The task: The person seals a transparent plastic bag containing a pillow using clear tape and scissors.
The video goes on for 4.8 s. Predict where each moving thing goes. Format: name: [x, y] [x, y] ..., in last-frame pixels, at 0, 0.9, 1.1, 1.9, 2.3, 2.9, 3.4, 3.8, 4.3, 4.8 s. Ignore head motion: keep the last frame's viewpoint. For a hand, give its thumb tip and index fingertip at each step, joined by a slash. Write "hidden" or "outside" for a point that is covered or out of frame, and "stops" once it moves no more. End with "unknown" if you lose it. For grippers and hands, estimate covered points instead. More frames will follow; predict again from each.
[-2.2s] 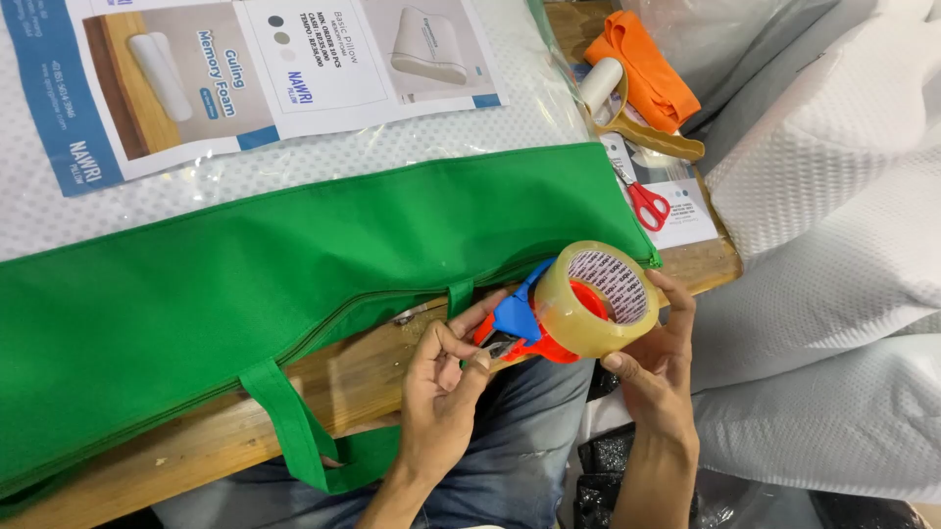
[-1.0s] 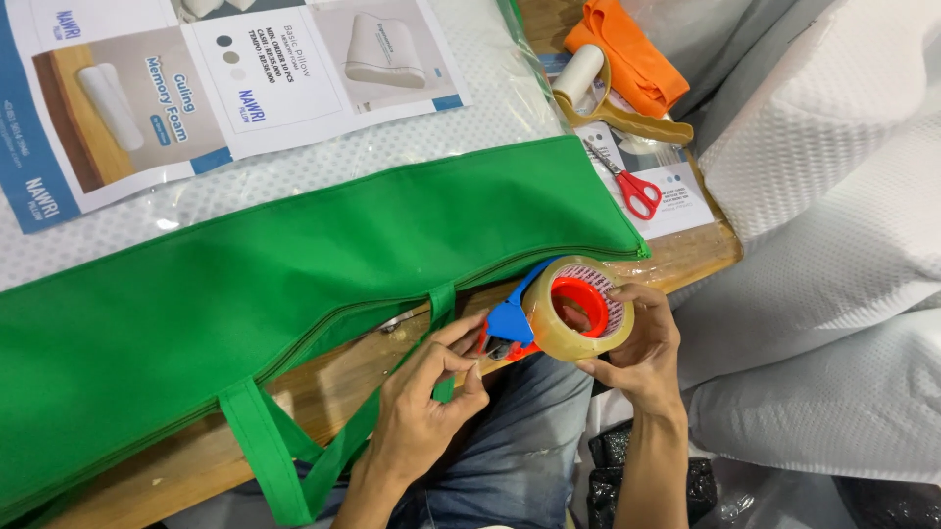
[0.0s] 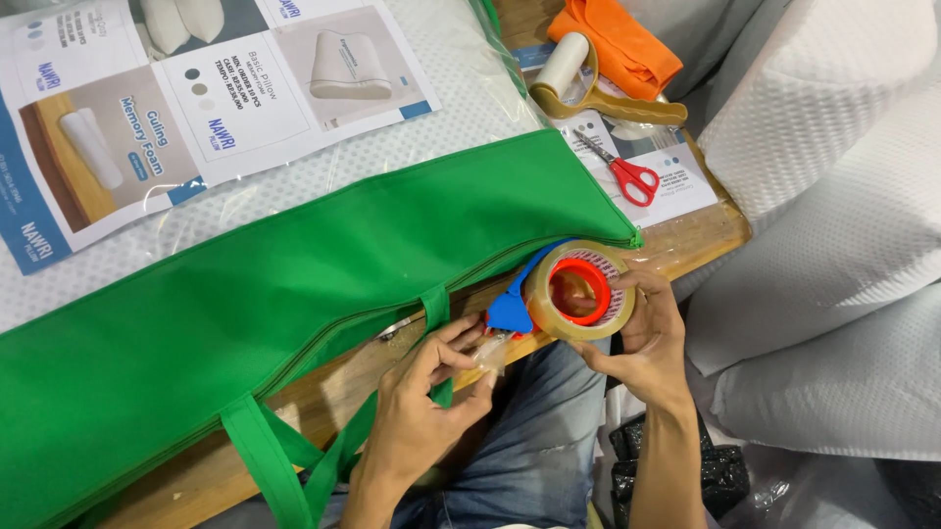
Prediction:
orange and blue tape dispenser with clear tape roll: [563, 294] [563, 304] [563, 301] [567, 296] [582, 290] [583, 291] [583, 291] [583, 291] [584, 297] [571, 304]
left hand: [492, 383]/[471, 374] [485, 362]/[471, 367] [482, 366]/[471, 367] [495, 382]/[482, 394] [477, 372]/[468, 381] [498, 371]/[463, 364] [472, 354]/[459, 326] [463, 341]/[464, 329] [465, 332]/[476, 329] [460, 343]/[467, 331]
right hand: [575, 343]/[617, 284] [550, 333]/[565, 319] [556, 334]/[563, 324] [557, 324]/[568, 320] [567, 319]/[577, 309] [570, 317]/[579, 309] [566, 314]/[582, 308] [569, 316]/[586, 315] [576, 322]/[595, 311] [565, 330]/[585, 323]

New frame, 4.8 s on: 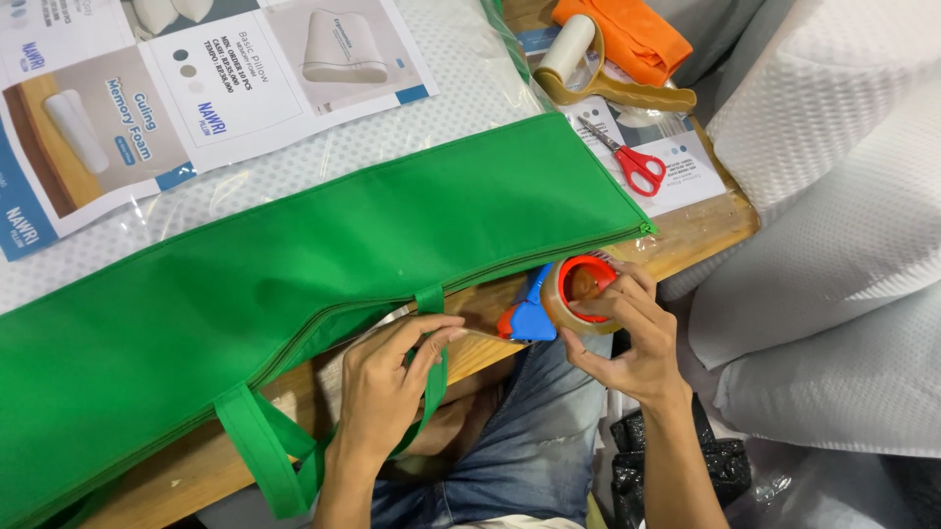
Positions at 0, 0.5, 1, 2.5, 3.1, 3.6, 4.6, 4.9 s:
orange and blue tape dispenser with clear tape roll: [568, 297] [564, 296] [562, 300] [580, 343] [687, 324] [697, 256] [690, 207] [681, 206]
left hand: [453, 336]/[460, 324] [456, 349]/[449, 313] [441, 328]/[447, 312] [533, 415]/[525, 310] [679, 347]/[635, 288] [623, 295]/[613, 269] [626, 287]/[629, 281] [623, 289]/[624, 284]
right hand: [561, 323]/[581, 316] [554, 325]/[578, 312] [553, 329]/[571, 318] [606, 356]/[610, 343] [720, 325]/[736, 271] [718, 227]/[703, 215] [677, 170]/[662, 147] [640, 177]/[662, 169]

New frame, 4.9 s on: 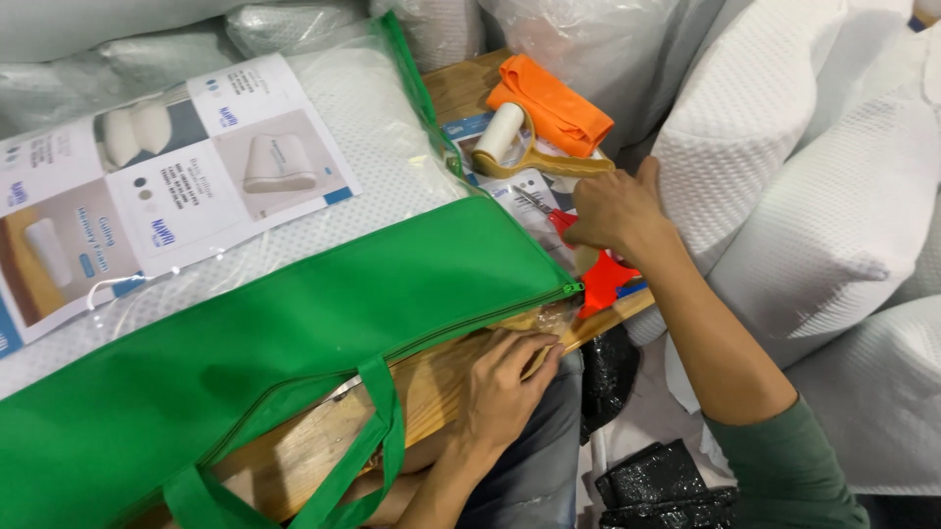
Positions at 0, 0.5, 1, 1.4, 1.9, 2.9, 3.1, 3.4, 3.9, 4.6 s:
red-handled scissors: [556, 217] [558, 194] [640, 267] [651, 384] [628, 371] [638, 380] [638, 376] [646, 372] [640, 369] [637, 367]
left hand: [556, 346]/[555, 342] [552, 349]/[550, 344] [547, 350]/[544, 338] [548, 353]/[551, 349] [561, 365]/[553, 361] [561, 353]/[575, 356] [563, 360]/[577, 361] [568, 363]/[573, 360] [577, 372]/[577, 367] [586, 372]/[583, 365]
right hand: [576, 238]/[594, 230] [556, 215]/[570, 215] [655, 301]/[670, 290] [642, 409]/[698, 423] [615, 393]/[683, 409] [627, 404]/[701, 399] [632, 403]/[701, 370] [643, 399]/[707, 363] [636, 401]/[711, 371] [632, 401]/[705, 350]

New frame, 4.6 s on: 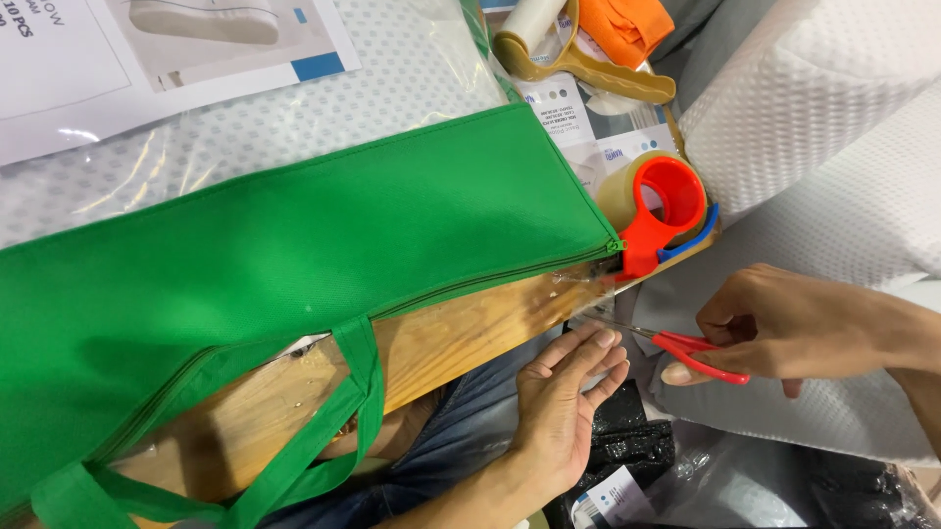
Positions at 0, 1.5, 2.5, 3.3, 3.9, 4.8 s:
red-handled scissors: [673, 342] [677, 351] [653, 342] [666, 358] [730, 297] [698, 221]
small cut piece of clear tape: hidden hidden hidden [609, 358] [666, 330] [673, 271]
left hand: [611, 340]/[603, 328] [611, 343]/[605, 329] [608, 342]/[586, 326] [617, 366]/[596, 349] [677, 367]/[660, 322] [650, 395]/[634, 369]
right hand: [664, 381]/[767, 338] [668, 392]/[771, 350] [643, 383]/[743, 345] [658, 408]/[752, 339] [694, 339]/[738, 314] [669, 248]/[718, 257]

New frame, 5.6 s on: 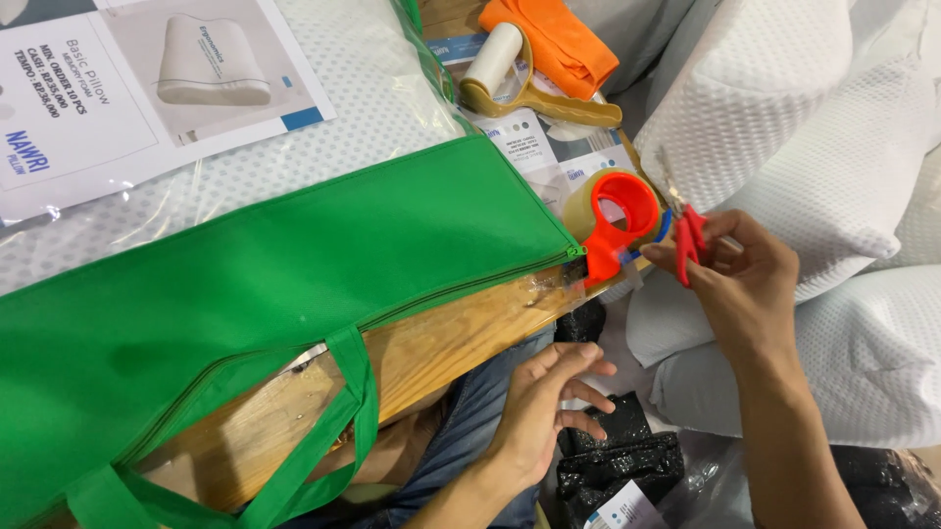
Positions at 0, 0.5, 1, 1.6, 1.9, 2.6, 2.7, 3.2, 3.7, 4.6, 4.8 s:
red-handled scissors: [685, 223] [683, 360] [653, 210] [654, 212] [663, 211] stops
small cut piece of clear tape: [631, 269] [631, 269] [632, 272] [641, 267] [648, 271] stops
left hand: [593, 351]/[599, 357] [560, 304]/[587, 315] [559, 313]/[570, 316] [583, 324]/[594, 331] [580, 328]/[592, 329] [558, 319]/[565, 324] [560, 318]/[565, 326] [559, 320]/[561, 330] [553, 314]/[551, 328] [548, 311]/[550, 324] [546, 312]/[556, 321]
right hand: [649, 250]/[698, 253] [677, 408]/[756, 380] [658, 244]/[694, 249] [633, 235]/[669, 229] stops

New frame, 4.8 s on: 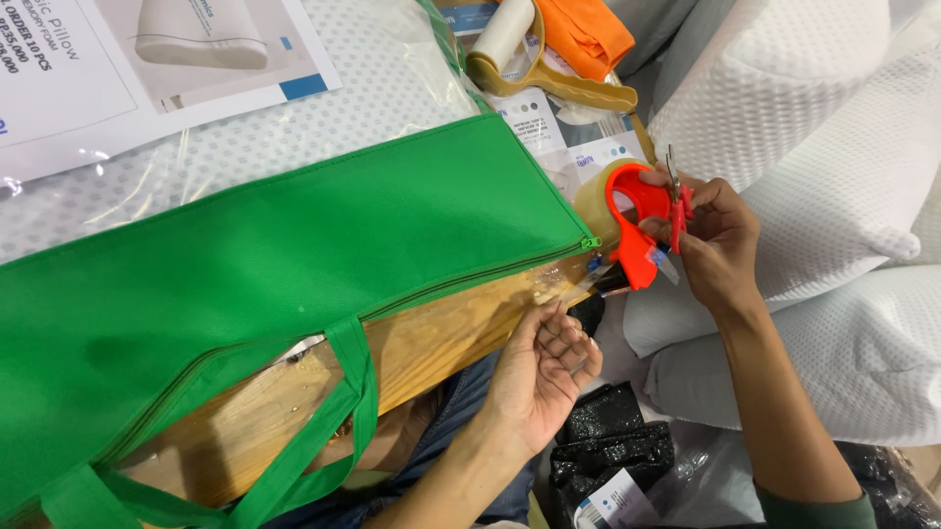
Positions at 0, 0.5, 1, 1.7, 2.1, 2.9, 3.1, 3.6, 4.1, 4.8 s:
red-handled scissors: [678, 203] [684, 202] [703, 179] [674, 155] stops
left hand: [549, 301]/[560, 311] [583, 321]/[586, 335] [586, 326]/[586, 332] [585, 325]/[585, 336] [590, 329]/[590, 339] [590, 335]/[595, 341] [589, 334]/[595, 344] [592, 339]/[598, 352] [596, 353]/[600, 368] [593, 371]/[599, 383]
right hand: [645, 225]/[685, 219] [645, 221]/[683, 215] [664, 191]/[696, 203] [670, 185]/[699, 176] [667, 173]/[700, 175] [675, 190]/[698, 186] [676, 190]/[702, 187] [676, 183]/[701, 188] stops

